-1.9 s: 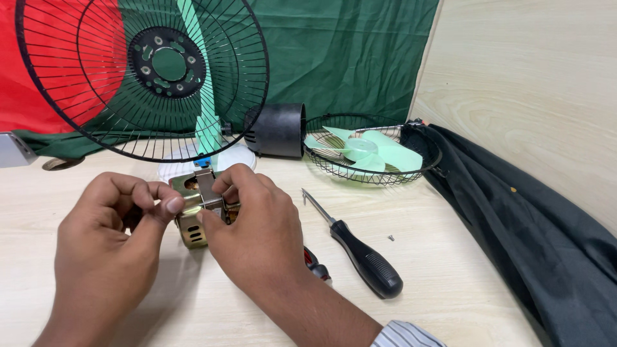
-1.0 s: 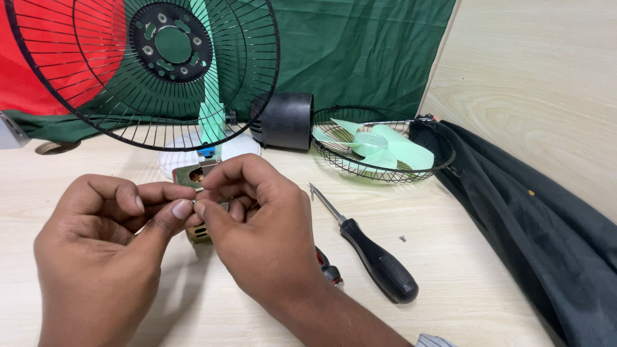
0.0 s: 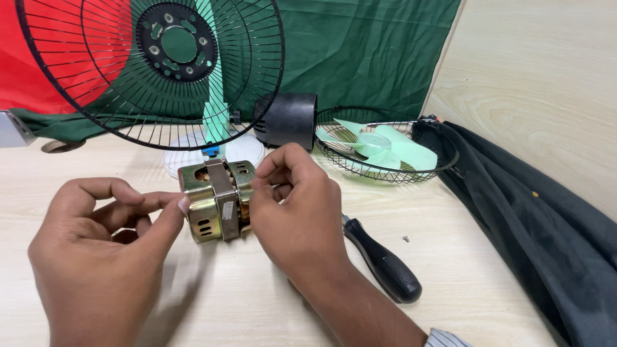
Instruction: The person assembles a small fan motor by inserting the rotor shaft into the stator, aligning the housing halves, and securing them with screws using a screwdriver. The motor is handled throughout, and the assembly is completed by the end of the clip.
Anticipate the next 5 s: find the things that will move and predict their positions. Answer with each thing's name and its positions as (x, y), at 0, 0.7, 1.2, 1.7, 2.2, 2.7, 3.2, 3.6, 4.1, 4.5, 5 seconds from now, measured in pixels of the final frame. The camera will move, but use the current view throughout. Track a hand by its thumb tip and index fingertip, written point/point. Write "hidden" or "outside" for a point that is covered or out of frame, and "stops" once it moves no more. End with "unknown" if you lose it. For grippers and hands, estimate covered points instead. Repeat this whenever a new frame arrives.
brass-colored fan motor: (220, 200) (211, 194) (207, 194) (209, 195) (211, 192) (212, 192) (213, 191) (209, 198) (206, 197) stops
red and black screwdriver: (320, 257) (320, 257) (320, 257) (320, 257) (320, 257) (320, 257) (320, 257) (320, 257) (320, 257) (313, 225) (280, 257)
long silver bolt: hidden (209, 213) (208, 213) (211, 214) (207, 213) (201, 207) (196, 202) (192, 198) (184, 194) stops
left hand: (178, 202)/(139, 194) (169, 196)/(135, 195) (170, 196)/(146, 190) (172, 199)/(155, 194) (214, 228)/(169, 190) (227, 220)/(173, 175) (220, 220)/(167, 178) (224, 211)/(162, 180) (215, 207)/(153, 182) (208, 207)/(142, 183) (204, 214)/(143, 181)
right hand: (259, 190)/(256, 179) (216, 215)/(216, 206) (225, 219)/(219, 208) (226, 220)/(218, 210) (223, 223)/(214, 212) (219, 227)/(213, 218) (204, 237)/(198, 229) (326, 233)/(331, 208) (299, 283)/(317, 242) (311, 261)/(318, 224) (287, 288)/(289, 259)

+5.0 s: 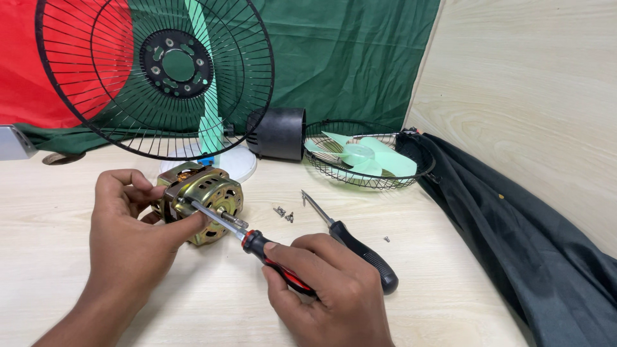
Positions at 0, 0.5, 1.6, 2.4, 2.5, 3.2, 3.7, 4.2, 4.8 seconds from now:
red and black screwdriver: (268, 253) (268, 252) (272, 242) (271, 236) (270, 236) (268, 232) (264, 234) (268, 232) (271, 233)
left hand: (201, 215)/(149, 186) (202, 217)/(149, 187) (204, 219)/(158, 193) (202, 217)/(159, 194) (202, 216)/(158, 195) (204, 217)/(161, 198) (204, 218)/(162, 199) stops
right hand: (272, 274)/(274, 249) (274, 275)/(270, 254) (285, 263)/(301, 248) (295, 262)/(302, 241) (296, 264)/(305, 243) (289, 256)/(316, 240) (288, 261)/(313, 235) (294, 256)/(312, 231) (292, 256)/(312, 228)

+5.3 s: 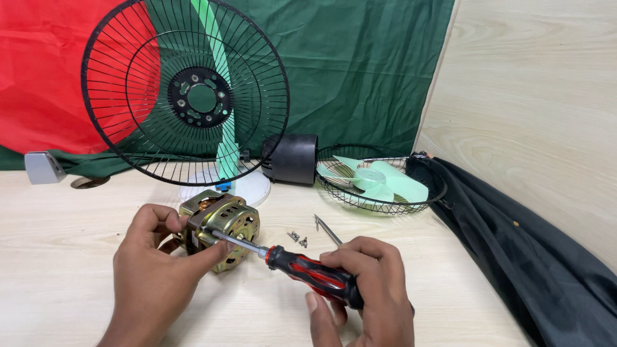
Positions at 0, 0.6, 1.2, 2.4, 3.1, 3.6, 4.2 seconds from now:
red and black screwdriver: (290, 264) (285, 273) (284, 282) (289, 266) (287, 270) (285, 271) (281, 277)
left hand: (224, 244)/(183, 231) (218, 241)/(176, 233) (219, 244)/(177, 237) (223, 246)/(179, 242) (220, 249)/(178, 249) (221, 250)/(180, 252) (222, 251)/(182, 255)
right hand: (312, 287)/(331, 260) (309, 301)/(326, 268) (286, 312)/(301, 284) (316, 304)/(307, 280) (307, 301)/(309, 282) (313, 293)/(325, 265) (305, 307)/(318, 271)

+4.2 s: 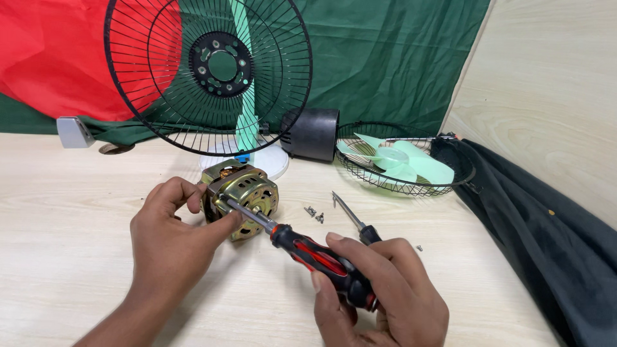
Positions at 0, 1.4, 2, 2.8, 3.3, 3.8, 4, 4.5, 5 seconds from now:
red and black screwdriver: (295, 246) (299, 237) (301, 242) (305, 236) (303, 240) (307, 236) (300, 241) (304, 242) (295, 248)
right hand: (319, 277)/(334, 242) (326, 268)/(337, 240) (339, 288)/(329, 242) (338, 276)/(337, 247) (328, 272)/(336, 248) (317, 271)/(327, 251) (324, 281)/(326, 252) (310, 276)/(320, 256) (331, 272)/(349, 253)

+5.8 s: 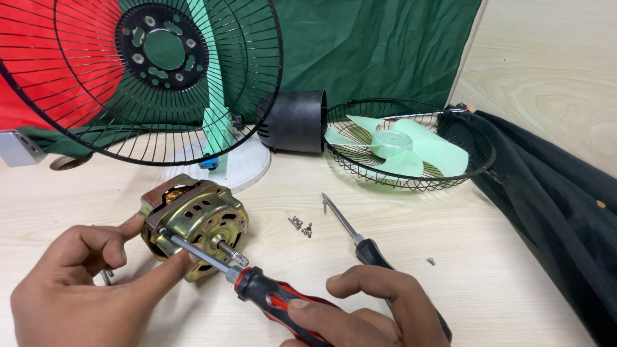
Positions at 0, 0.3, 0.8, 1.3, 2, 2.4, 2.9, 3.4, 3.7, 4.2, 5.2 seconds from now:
red and black screwdriver: (266, 293) (261, 301) (265, 302) (263, 302) (264, 300) (258, 301) (258, 302) (254, 308) (250, 306) (257, 304) (255, 303)
left hand: (178, 256)/(135, 262) (179, 255)/(136, 264) (180, 256)/(132, 267) (182, 253)/(129, 269) (180, 253)/(126, 269) (182, 258)/(129, 275) (178, 262)/(129, 279) (179, 261)/(133, 277) (176, 259)/(130, 276) (181, 261)/(135, 277) (181, 260)/(134, 280)
right hand: (306, 330)/(305, 300) (298, 336)/(304, 298) (280, 340)/(301, 313) (294, 346)/(302, 312) (282, 337)/(307, 318) (298, 343)/(303, 312) outside/(289, 328) outside/(296, 313) outside/(294, 319) (279, 344)/(305, 325) (295, 340)/(325, 302)

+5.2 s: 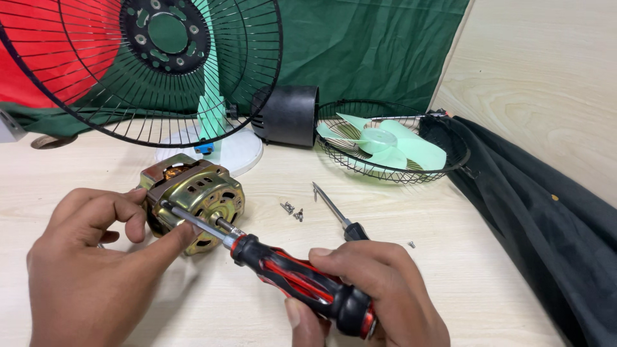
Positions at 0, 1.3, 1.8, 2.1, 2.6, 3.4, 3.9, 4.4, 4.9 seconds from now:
red and black screwdriver: (263, 260) (267, 253) (273, 257) (268, 256) (270, 255) (268, 258) (266, 265) (271, 253) (274, 250)
right hand: (297, 293)/(325, 259) (296, 283)/(323, 262) (319, 287)/(314, 264) (312, 282)/(333, 249) (305, 289)/(318, 257) (294, 290)/(317, 255) (294, 314)/(312, 298) (308, 287)/(309, 273) (308, 274)/(330, 247)

